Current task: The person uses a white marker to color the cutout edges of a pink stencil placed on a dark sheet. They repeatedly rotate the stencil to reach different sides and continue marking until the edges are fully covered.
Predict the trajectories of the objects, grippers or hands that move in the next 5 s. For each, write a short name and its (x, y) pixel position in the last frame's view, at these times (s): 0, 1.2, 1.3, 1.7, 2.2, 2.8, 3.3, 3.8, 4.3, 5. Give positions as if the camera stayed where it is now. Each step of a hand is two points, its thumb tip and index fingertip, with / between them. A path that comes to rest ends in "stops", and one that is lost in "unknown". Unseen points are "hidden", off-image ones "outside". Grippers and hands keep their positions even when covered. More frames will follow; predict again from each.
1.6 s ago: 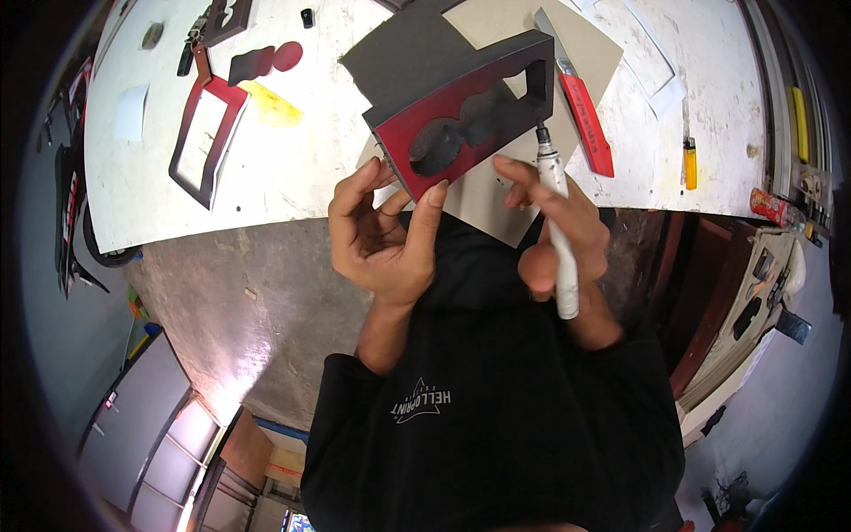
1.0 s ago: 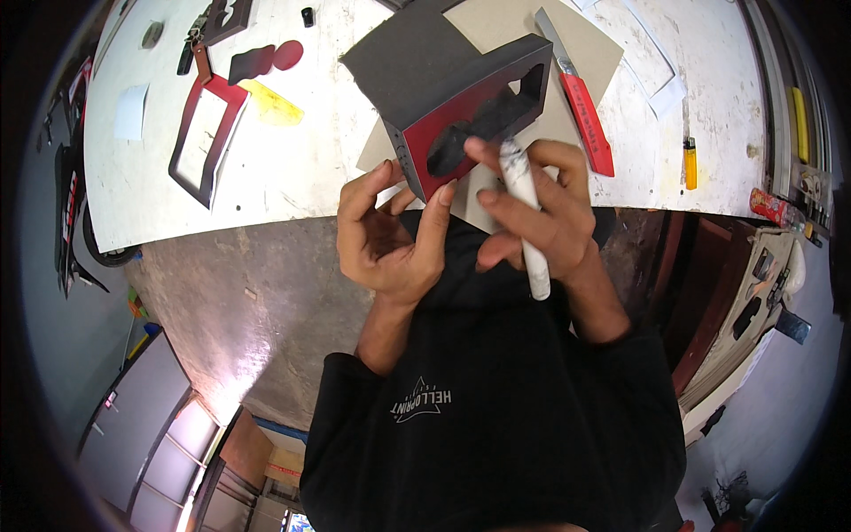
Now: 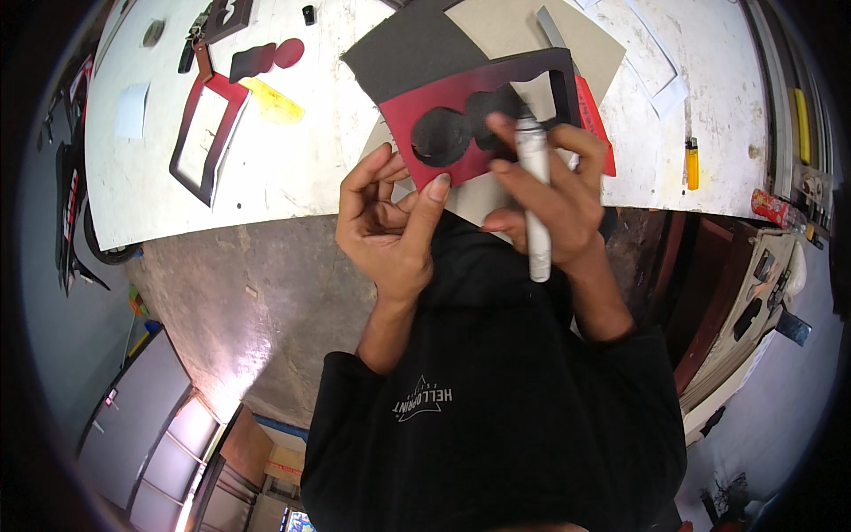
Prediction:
pink-to-black foam stencil with cutout: (479, 117) (578, 232) (578, 232) (576, 225) (578, 222) (531, 139) (534, 145) (540, 170) (560, 214) (558, 216)
white marker with black tip: (536, 193) (564, 215) (566, 219) (555, 219) (563, 212) (654, 179) (656, 169) (667, 176) (573, 226) (571, 229)
left hand: (437, 181)/(385, 142) (438, 212)/(470, 156) (440, 211)/(469, 155) (437, 206)/(463, 150) (443, 206)/(466, 150) (491, 210)/(429, 135) (473, 198)/(446, 180) (459, 204)/(475, 170) (459, 200)/(497, 184) (459, 202)/(497, 183)
right hand: (476, 225)/(493, 164) (528, 214)/(527, 193) (524, 212)/(536, 185) (516, 223)/(531, 187) (521, 215)/(537, 176) (623, 169)/(646, 122) (602, 154)/(645, 115) (683, 182)/(645, 119) (581, 244)/(572, 203) (574, 242)/(567, 209)

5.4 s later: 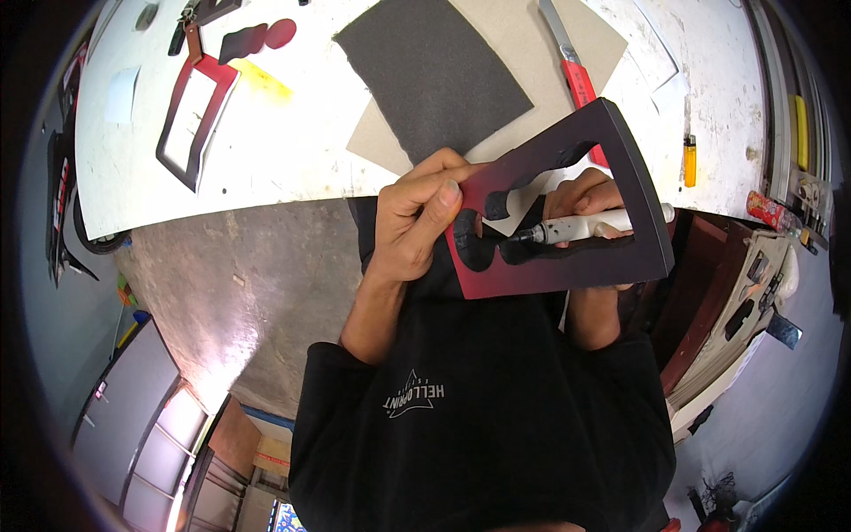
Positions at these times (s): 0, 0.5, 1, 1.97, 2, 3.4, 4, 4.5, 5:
pink-to-black foam stencil with cutout: (556, 210) (555, 215) (553, 213) (517, 180) (514, 175) (514, 164) (534, 160) (541, 160) (437, 162)
white marker with black tip: (588, 225) (582, 222) (582, 206) (586, 184) (585, 184) (600, 187) (595, 182) (619, 180) (566, 181)
left hand: (452, 187)/(492, 171) (457, 191)/(494, 174) (455, 191)/(488, 168) (476, 178)/(449, 136) (477, 178)/(449, 138) (463, 202)/(445, 145) (533, 326)/(464, 155) (511, 234)/(474, 195) (491, 207)/(396, 148)
right hand: (584, 230)/(566, 189) (581, 229)/(563, 186) (600, 211)/(575, 175) (532, 204)/(571, 175) (532, 205)/(571, 175) (555, 179)/(573, 138) (577, 180)/(568, 136) (596, 175)/(603, 129) (526, 184)/(539, 135)

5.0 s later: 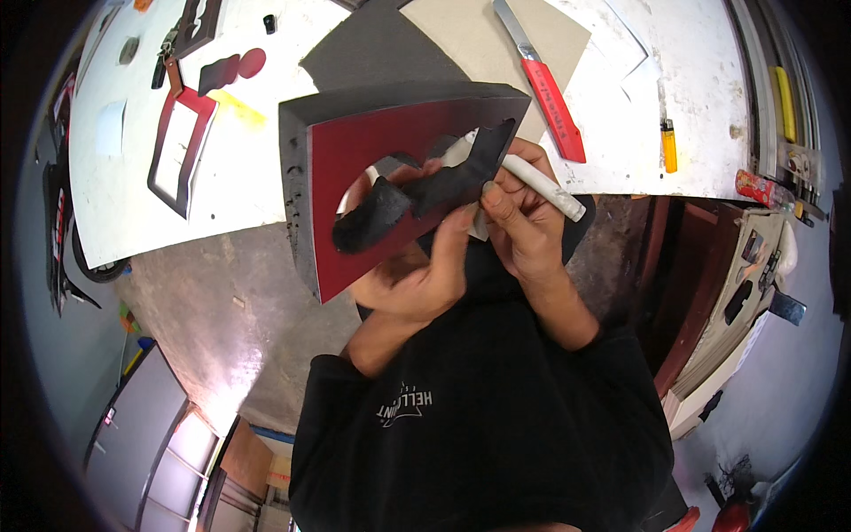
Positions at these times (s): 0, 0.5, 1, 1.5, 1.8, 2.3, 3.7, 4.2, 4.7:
pink-to-black foam stencil with cutout: (399, 173) (403, 162) (405, 157) (398, 150) (396, 148) (388, 115) (418, 128) (448, 132) (466, 151)
white marker with black tip: (532, 180) (564, 221) (553, 223) (541, 225) (534, 233) (594, 214) (575, 207) (526, 188) (607, 172)
left hand: (453, 212)/(356, 164) (437, 198)/(392, 166) (432, 198)/(382, 165) (429, 193)/(371, 161) (430, 193)/(373, 162) (427, 187)/(377, 144) (441, 198)/(400, 144) (454, 210)/(416, 150) (453, 218)/(431, 156)
right hand: (491, 187)/(502, 137) (548, 219)/(560, 182) unknown

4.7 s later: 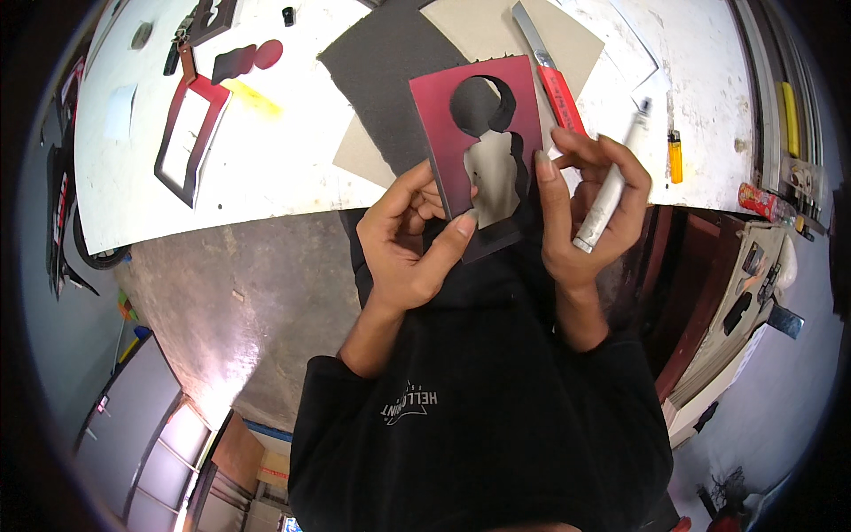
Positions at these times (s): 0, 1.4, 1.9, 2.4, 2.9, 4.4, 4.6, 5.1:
pink-to-black foam stencil with cutout: (481, 153) (469, 166) (480, 173) (481, 182) (486, 187) (481, 169) stops
white marker with black tip: (617, 180) (602, 208) (601, 186) (593, 180) (591, 177) (577, 224) stops
left hand: (466, 219)/(446, 157) (453, 180)/(434, 148) (443, 181)/(429, 158) (453, 181)/(422, 151) (461, 199)/(416, 128) (467, 206)/(421, 147) stops
right hand: (546, 162)/(599, 135) (504, 219)/(563, 183) (529, 198)/(583, 151) (529, 194)/(577, 147) (535, 191)/(574, 148) (589, 232)/(560, 192) stops

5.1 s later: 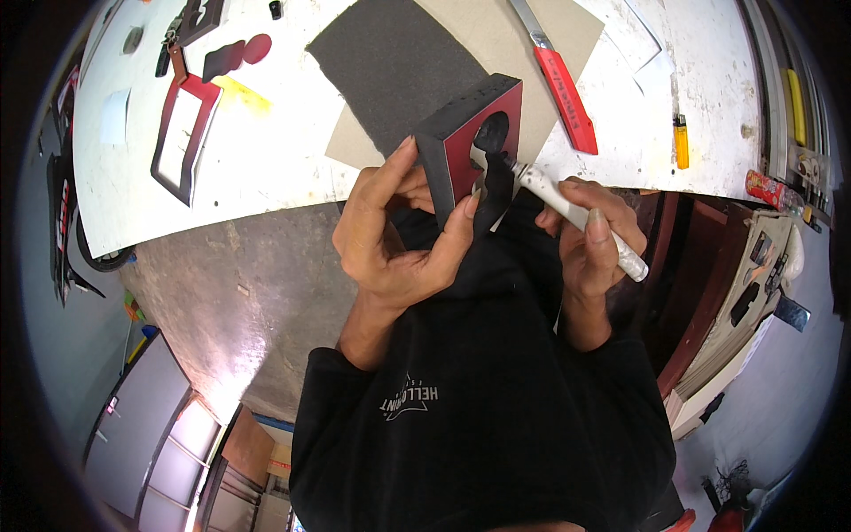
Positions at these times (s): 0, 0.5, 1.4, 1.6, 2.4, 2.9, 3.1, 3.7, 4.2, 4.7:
pink-to-black foam stencil with cutout: (473, 157) (474, 171) (477, 176) (479, 176) (487, 176) (482, 176) (476, 173) (467, 162) stops
white marker with black tip: (578, 217) (603, 190) (576, 192) (588, 182) (597, 147) (592, 143) (606, 144) (576, 155) (576, 154) (578, 161)
left hand: (461, 194)/(408, 138) (457, 190)/(399, 125) (449, 185)/(402, 119) (448, 186)/(404, 120) (455, 190)/(409, 123) (448, 185)/(404, 121) (437, 178)/(397, 117) (429, 167)/(393, 112) stops
right hand: (594, 218)/(560, 178) (550, 270)/(549, 190) (501, 249)/(523, 193) (507, 242)/(531, 186) (517, 162)/(568, 111) (521, 161)/(563, 108) (558, 147)/(575, 112) (521, 213)/(545, 133) (521, 217)/(544, 131) (525, 228)/(547, 134)

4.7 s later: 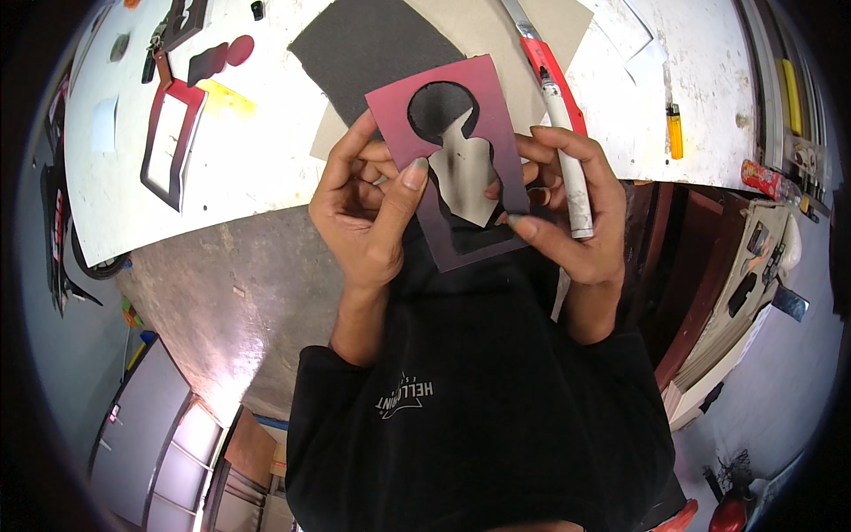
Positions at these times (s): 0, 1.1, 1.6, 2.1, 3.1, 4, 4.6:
pink-to-black foam stencil with cutout: (451, 160) (413, 106) (413, 105) (417, 104) (436, 107) (254, 122) (254, 122)
white marker with black tip: (568, 153) (577, 241) (562, 225) (617, 196) (570, 140) (586, 161) (600, 203)
left hand: (416, 167)/(374, 110) (404, 163)/(375, 119) (408, 165)/(371, 118) (413, 164)/(374, 117) (430, 177)/(391, 123) (292, 28)/(256, 12) outside
right hand: (514, 223)/(534, 126) (577, 270)/(576, 209) (550, 231)/(558, 190) (594, 268)/(605, 184) (508, 173)/(538, 119) (519, 194)/(553, 159) (548, 238)/(582, 203)

